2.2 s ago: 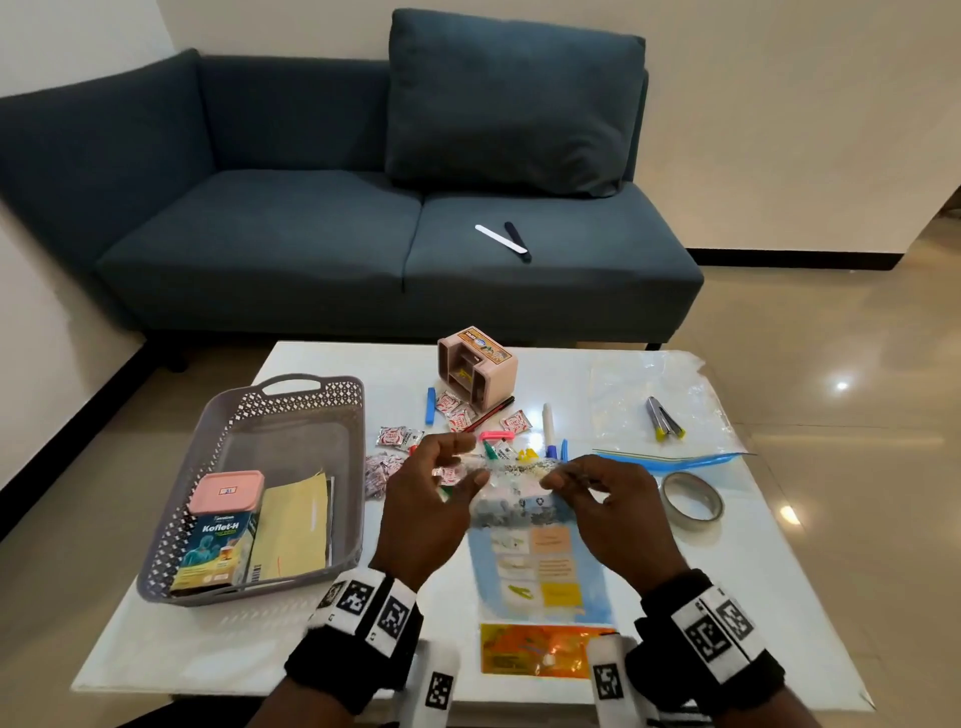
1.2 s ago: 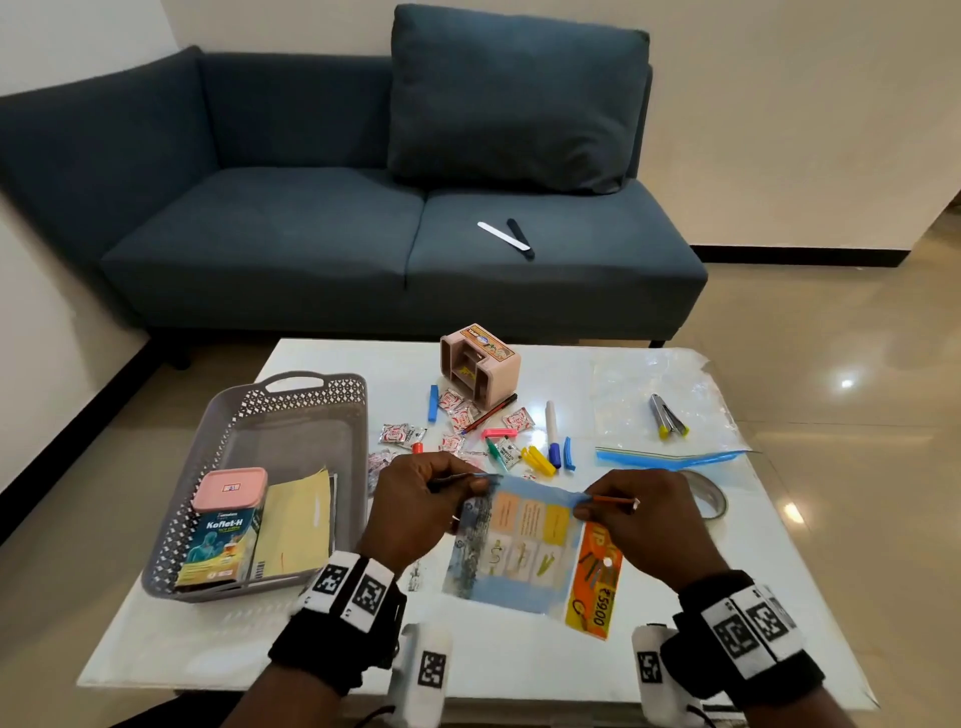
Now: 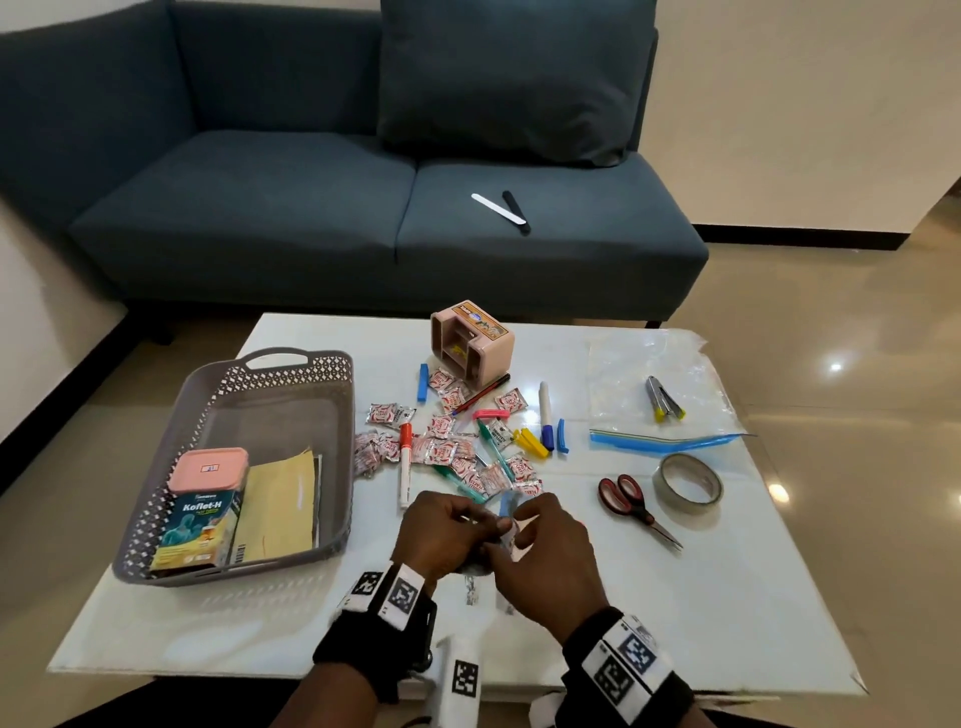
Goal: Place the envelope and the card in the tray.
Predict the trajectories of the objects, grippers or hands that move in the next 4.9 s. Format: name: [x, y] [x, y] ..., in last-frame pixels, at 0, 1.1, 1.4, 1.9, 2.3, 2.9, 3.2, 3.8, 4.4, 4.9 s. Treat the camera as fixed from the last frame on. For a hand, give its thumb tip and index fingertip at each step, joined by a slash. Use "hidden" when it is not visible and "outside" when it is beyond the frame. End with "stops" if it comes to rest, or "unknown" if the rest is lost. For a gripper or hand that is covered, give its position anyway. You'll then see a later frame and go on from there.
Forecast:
clear blue packaging bag with orange header: [508, 537] [567, 541] [583, 560] [495, 538] [524, 555] [535, 588] [546, 598] stops
red and black scissors: [635, 507] [635, 507] [635, 507] [635, 507] [624, 499] [552, 525] [529, 572] [539, 570] stops
yellow bag clips: [530, 443] [530, 443] [530, 443] [530, 443] [530, 443] [530, 443] [530, 443] hidden hidden [430, 426]
small blue bag clip: [562, 437] [562, 437] [562, 437] [562, 437] [562, 437] [562, 437] [562, 437] [562, 437] [560, 422] [570, 412]
left hand: [513, 526]/[498, 528] [538, 514]/[570, 485] [551, 522]/[583, 504] [495, 482]/[506, 472] [476, 512]/[473, 502] [486, 554]/[480, 548] [499, 555]/[475, 569] [544, 437]/[545, 438] [539, 442]/[540, 434] [432, 416]/[417, 415]
right hand: [487, 543]/[513, 515] [501, 610]/[481, 563] [486, 618]/[482, 553] [513, 593]/[493, 557] [628, 532]/[632, 507] [576, 552]/[568, 554] [560, 587]/[545, 579] [582, 447]/[582, 450] [562, 426]/[565, 437] [561, 421]/[569, 410]

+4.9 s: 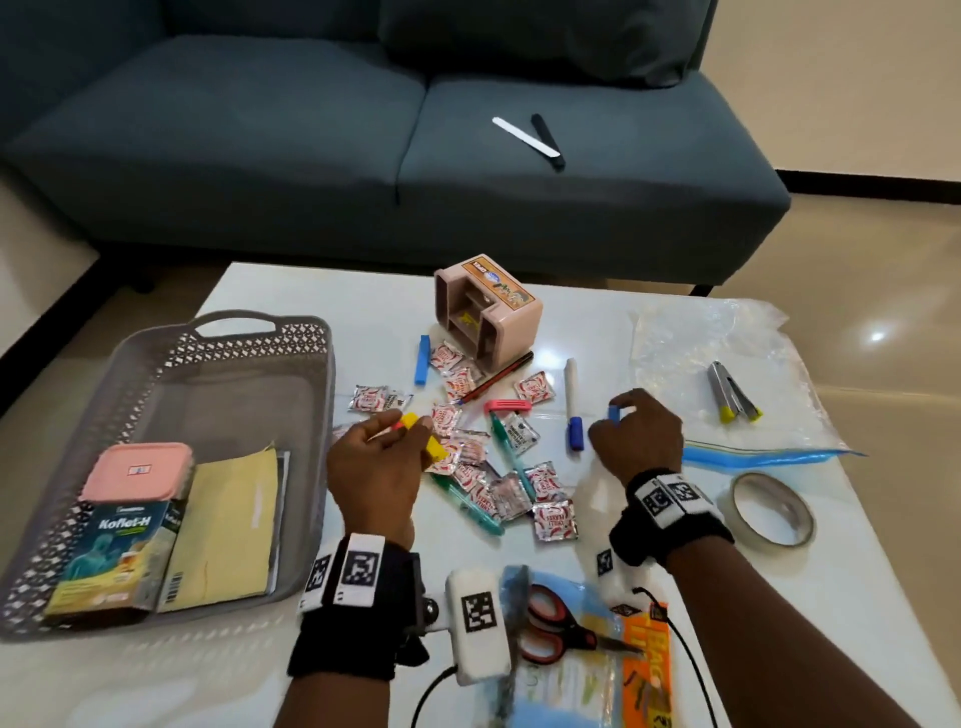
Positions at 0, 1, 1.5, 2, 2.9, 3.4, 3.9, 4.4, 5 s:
clear blue packaging bag with orange header: [583, 657] [583, 657] [583, 657] [583, 657] [583, 657] [583, 657] [561, 651] [552, 674] [490, 666]
red and black scissors: [568, 633] [568, 633] [568, 633] [568, 633] [568, 633] [568, 633] [568, 633] [553, 614] [613, 596]
yellow bag clips: [423, 438] [380, 418] hidden hidden [496, 563] hidden hidden hidden hidden
small blue bag clip: [614, 413] [694, 448] [748, 472] [731, 528] [684, 691] hidden hidden hidden hidden
pink bag clip: [508, 405] [540, 369] [717, 485] [685, 464] [653, 655] [608, 625] [577, 606] [555, 591] [623, 562]
long blue bag clip: [422, 359] [422, 359] [452, 361] [511, 366] hidden outside hidden hidden hidden
left hand: [429, 417]/[409, 412] [417, 379]/[422, 410] [435, 349]/[422, 352] [489, 348]/[504, 359] [502, 618]/[556, 552] [556, 671]/[491, 602] [486, 606]/[476, 596] [482, 625]/[463, 619] [444, 577]/[436, 575]
right hand: [602, 423]/[612, 408] [547, 369]/[529, 349] [733, 423]/[724, 428] [672, 399]/[658, 407] [628, 583]/[587, 584] [565, 557]/[595, 605] [624, 547]/[612, 558] [567, 624]/[585, 606] [616, 576]/[645, 573]

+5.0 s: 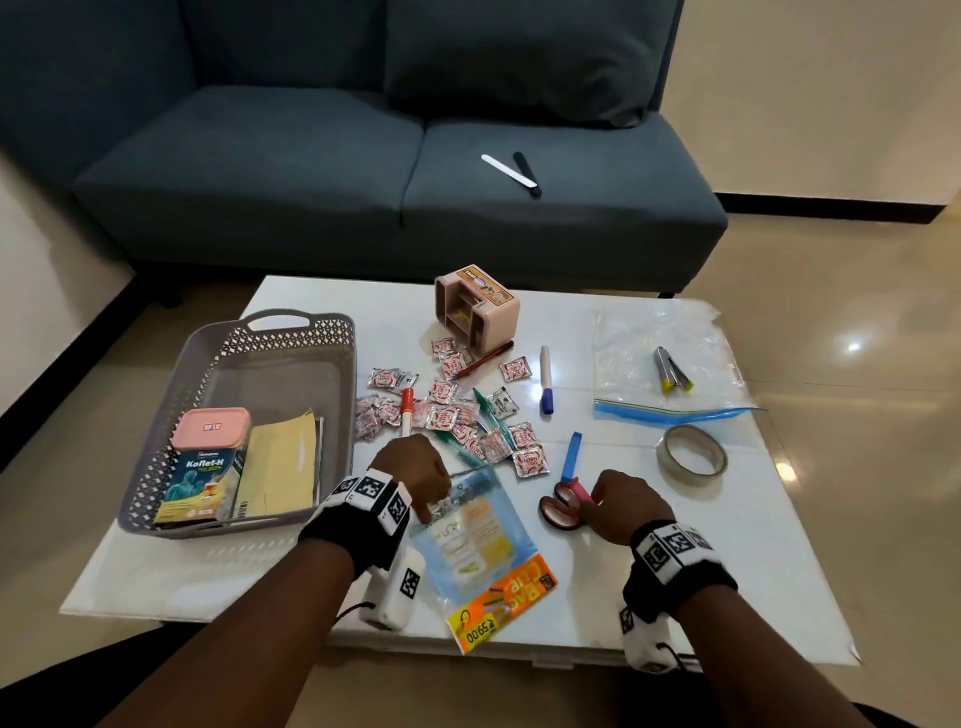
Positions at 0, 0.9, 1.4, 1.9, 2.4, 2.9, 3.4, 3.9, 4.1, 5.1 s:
clear blue packaging bag with orange header: [480, 555] [500, 547] [472, 548] [485, 511] [505, 524] [490, 507] [494, 509] [499, 515] [494, 518] [486, 504]
yellow bag clips: hidden hidden [450, 427] [468, 397] [473, 404] [483, 410] [491, 415] [520, 410] [518, 459] hidden
small blue bag clip: hidden hidden hidden [524, 476] [537, 444] [498, 473] hidden hidden hidden hidden
pink bag clip: [581, 491] [497, 479] [502, 495] [512, 461] [503, 521] [496, 506] [498, 510] [496, 517] [493, 518] [497, 510]
left hand: [446, 490]/[440, 492] [462, 478]/[474, 474] [467, 479]/[466, 464] [486, 427]/[485, 421] [494, 434]/[491, 427] [509, 436]/[507, 431] [501, 454]/[502, 404] [500, 458]/[491, 384] [497, 461]/[487, 392] [498, 431]/[484, 439]
right hand: [574, 496]/[597, 497] [479, 493]/[478, 451] [495, 509]/[488, 499] [511, 484]/[471, 464] [487, 460]/[501, 444] [512, 477]/[505, 473] [493, 430]/[505, 423] [542, 404]/[549, 403] [531, 451]/[525, 443] [557, 446]/[580, 453]

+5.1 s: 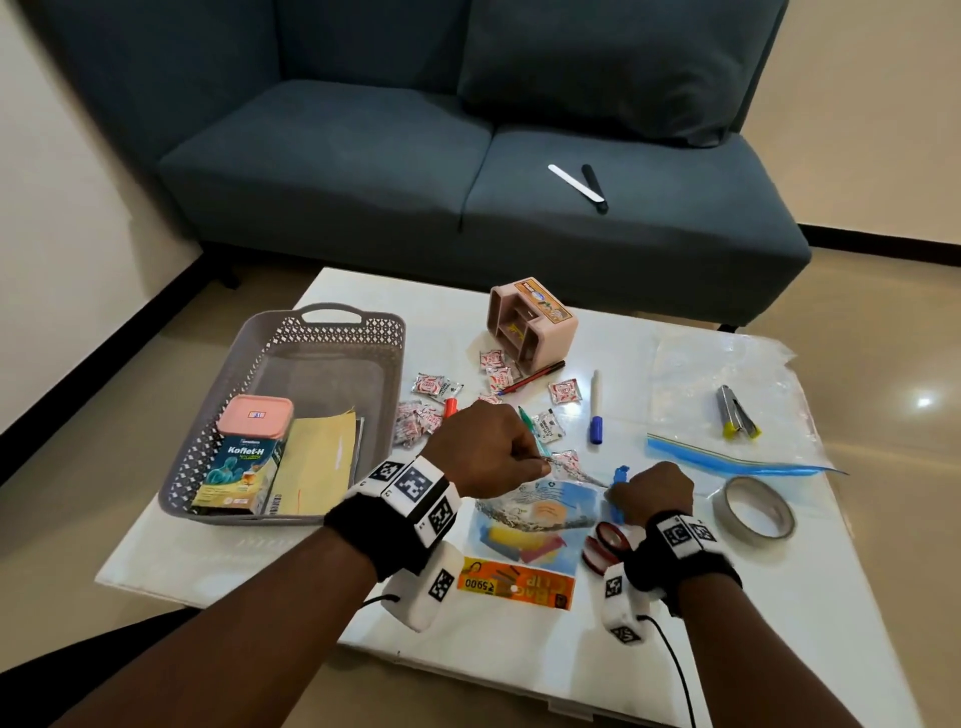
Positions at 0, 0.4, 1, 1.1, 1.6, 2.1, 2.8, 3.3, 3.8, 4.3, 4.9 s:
clear blue packaging bag with orange header: [529, 540] [527, 537] [510, 514] [512, 507] [524, 532] [560, 493] [594, 482] [579, 458] [604, 455] [626, 467] [605, 495]
pink bag clip: [541, 549] [542, 548] hidden hidden hidden [571, 508] [601, 504] [614, 478] [647, 494] [646, 508] [645, 523]
long blue bag clip: [620, 485] [588, 439] hidden hidden hidden hidden hidden hidden hidden hidden hidden
left hand: [551, 463]/[533, 469] [547, 459]/[533, 467] [557, 458]/[542, 458] [550, 460]/[541, 456] [586, 460]/[567, 460] [581, 465]/[576, 437] [599, 486]/[606, 423] [579, 425]/[582, 415] [587, 429]/[588, 417] [612, 457]/[598, 424] [590, 459]/[582, 436]
right hand: [604, 481]/[628, 492] [568, 446]/[594, 421] [557, 551]/[520, 492] [571, 565]/[517, 498] [577, 530]/[553, 506] [628, 452]/[621, 463] [613, 503]/[624, 490] [673, 426]/[737, 377] [661, 440]/[660, 442] [658, 463]/[683, 438] [642, 477]/[659, 438]

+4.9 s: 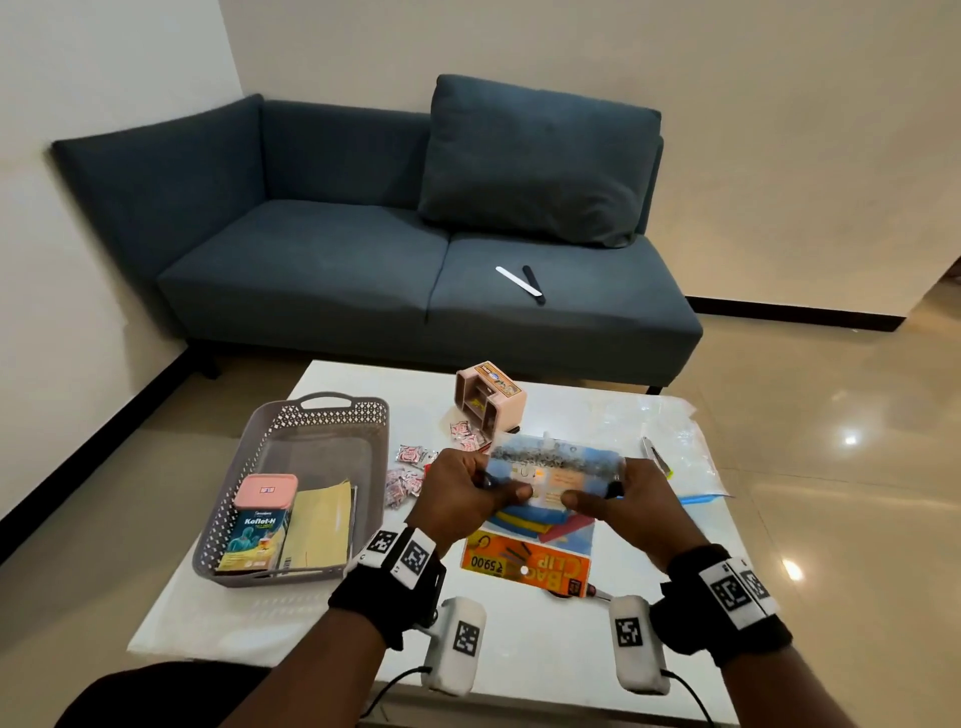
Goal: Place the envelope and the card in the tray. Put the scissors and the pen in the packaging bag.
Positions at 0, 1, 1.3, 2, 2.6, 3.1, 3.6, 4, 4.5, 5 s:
clear blue packaging bag with orange header: [541, 513] [535, 530] [537, 529] [539, 493] [550, 470] [477, 477] [349, 488] [361, 519] stops
left hand: [528, 490]/[523, 476] [478, 481]/[509, 469] [510, 479]/[511, 471] [519, 491]/[507, 467] [542, 492]/[514, 467] [476, 474]/[474, 471] [359, 486]/[337, 496] [367, 516]/[347, 524] [360, 523]/[338, 507] [376, 485]/[365, 473]
right hand: [562, 499]/[570, 473] [587, 510]/[564, 498] [594, 524]/[564, 506] [579, 506]/[572, 477] [628, 449]/[603, 433] [490, 450]/[485, 444] [416, 461]/[417, 470] [413, 503]/[415, 513] [430, 508]/[431, 516] [494, 493]/[492, 501]

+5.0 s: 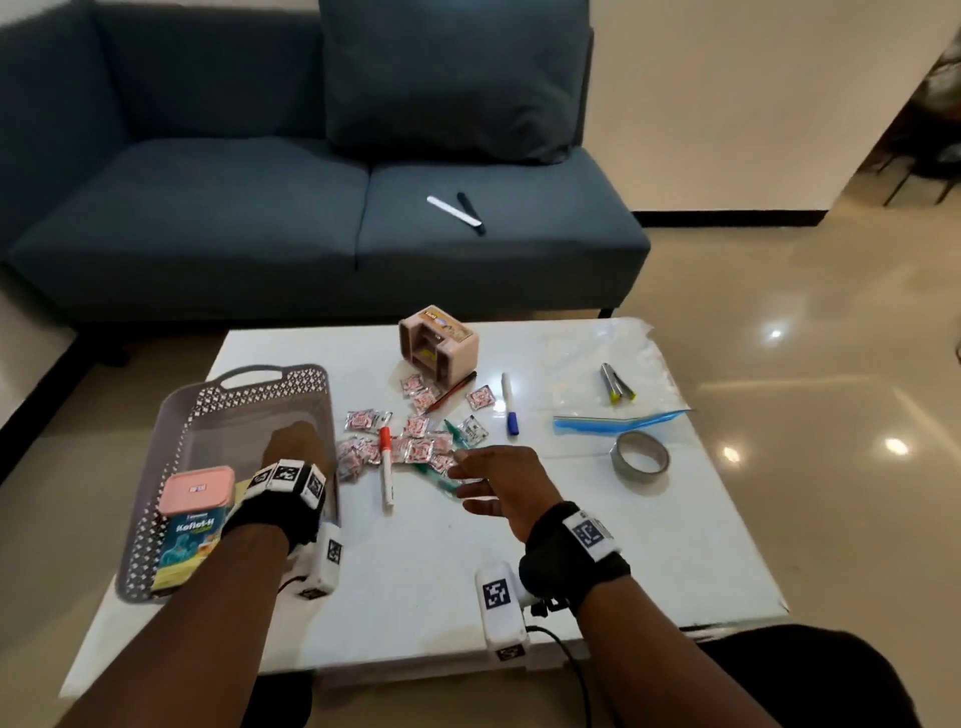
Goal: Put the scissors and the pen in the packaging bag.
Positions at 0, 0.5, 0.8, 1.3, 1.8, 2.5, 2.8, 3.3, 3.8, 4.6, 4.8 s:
red and black scissors: [556, 525] [557, 523] [551, 521] [567, 477] stops
grey and yellow stapler: [616, 383] [616, 383] [616, 383] [616, 383] [609, 370] [579, 397] [587, 434] [596, 460] [606, 478] stops
clear zip bag with blue seal: [613, 375] [613, 375] [613, 375] [613, 375] [613, 375] [591, 391] [596, 381] [592, 383] [596, 382] [621, 353] [632, 335]
left hand: [324, 463]/[309, 451] [515, 580]/[478, 527] [519, 602]/[483, 520] [520, 601]/[480, 515] [479, 548]/[481, 520] [484, 539]/[482, 523] [478, 535]/[481, 518] [490, 572]/[477, 518] [501, 583]/[479, 517] [493, 547]/[482, 513] [499, 446]/[477, 415]
right hand: [457, 454]/[457, 462] [568, 530]/[576, 532] [574, 524]/[593, 516] [583, 496]/[603, 496] [597, 383]/[622, 375] [580, 406]/[593, 408] [594, 452]/[602, 451] [591, 462]/[607, 479] [564, 441]/[566, 420] [596, 357]/[583, 339] [590, 326]/[563, 313]

